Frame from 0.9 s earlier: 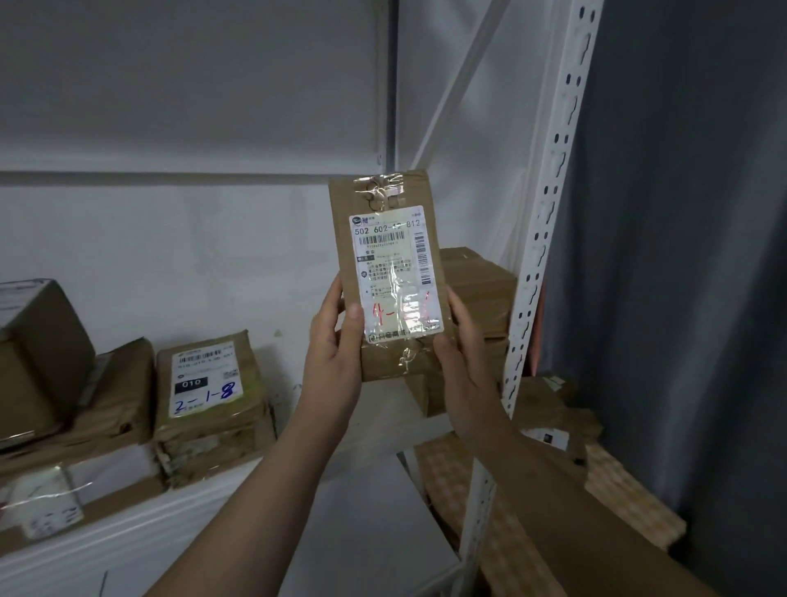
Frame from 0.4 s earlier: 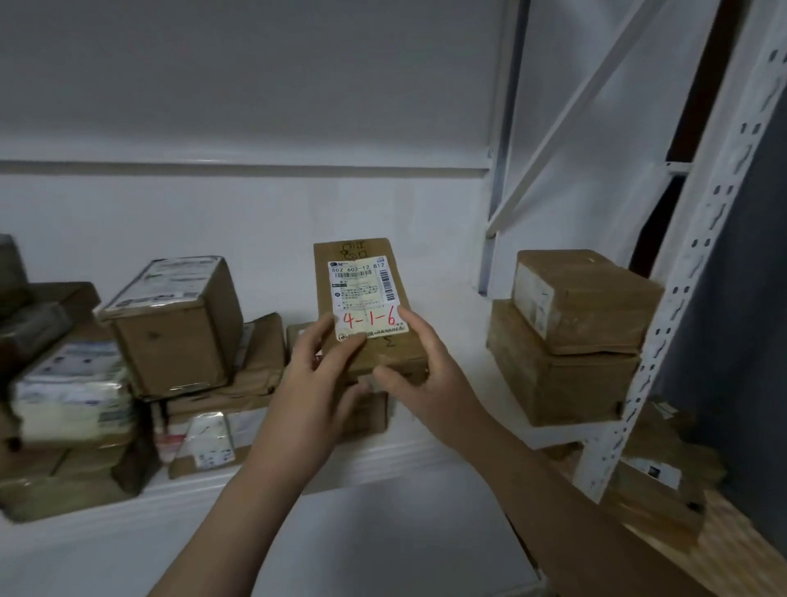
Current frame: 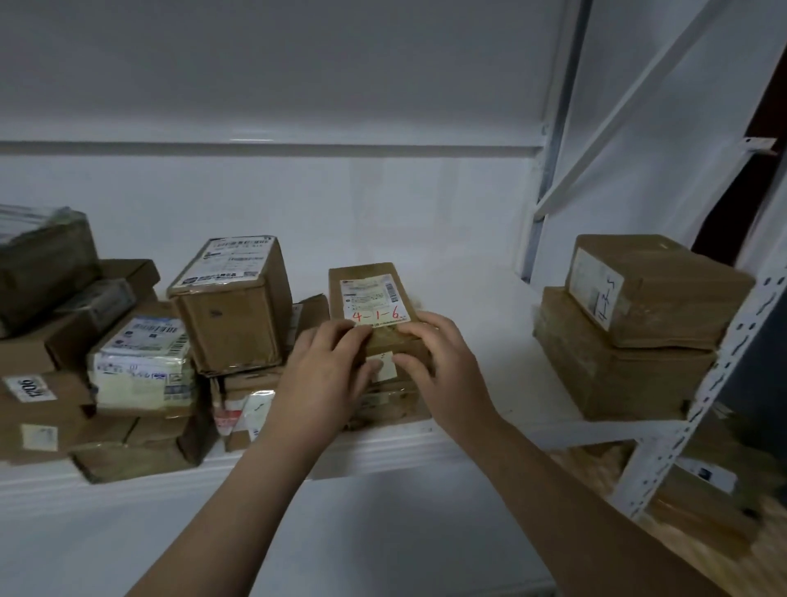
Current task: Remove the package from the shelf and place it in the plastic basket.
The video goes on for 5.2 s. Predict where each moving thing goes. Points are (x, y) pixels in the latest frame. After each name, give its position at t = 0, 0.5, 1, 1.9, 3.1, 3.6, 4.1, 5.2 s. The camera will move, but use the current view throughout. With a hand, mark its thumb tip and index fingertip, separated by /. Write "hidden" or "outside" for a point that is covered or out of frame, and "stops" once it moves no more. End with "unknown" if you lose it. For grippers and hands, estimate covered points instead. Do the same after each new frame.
cardboard box marked 4-3-5 in blue: (652, 291) (652, 291) (625, 285) (619, 247) (479, 355) (463, 342) (460, 351) (460, 351)
cardboard box marked 2-1-5 with 150 label: (615, 367) (615, 367) (615, 367) (615, 367) (615, 367) (615, 367) (643, 351) (665, 436)
left hand: (373, 367)/(362, 331) (451, 341)/(441, 322) (605, 360)/(596, 339) (683, 308)/(610, 241) (491, 399)/(485, 360) (474, 372)/(459, 349) (634, 367)/(621, 335) (629, 405)/(600, 364)
right hand: (399, 352)/(401, 324) (514, 326)/(511, 302) (620, 292)/(686, 271) (733, 300)/(709, 272) (530, 372)/(515, 340) (503, 375)/(503, 316) (685, 372)/(687, 342) (713, 432)/(741, 386)

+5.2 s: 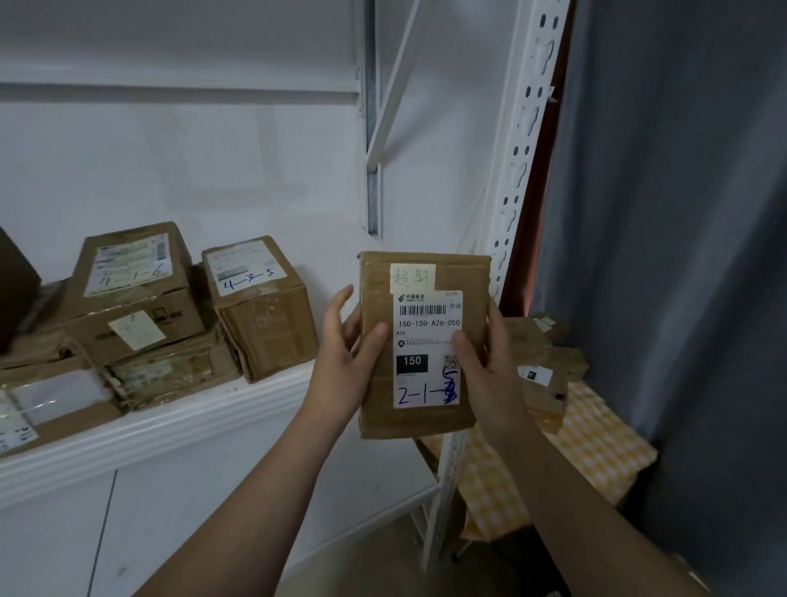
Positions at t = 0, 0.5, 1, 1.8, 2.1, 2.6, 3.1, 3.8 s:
cardboard box marked 2-1-5 with 150 label: (423, 345) (398, 367) (259, 530) hidden hidden hidden outside outside
left hand: (387, 323)/(363, 290) (366, 332)/(353, 294) (303, 394)/(298, 356) outside unknown
right hand: (455, 332)/(477, 290) (446, 339)/(471, 294) (415, 435)/(431, 387) outside unknown

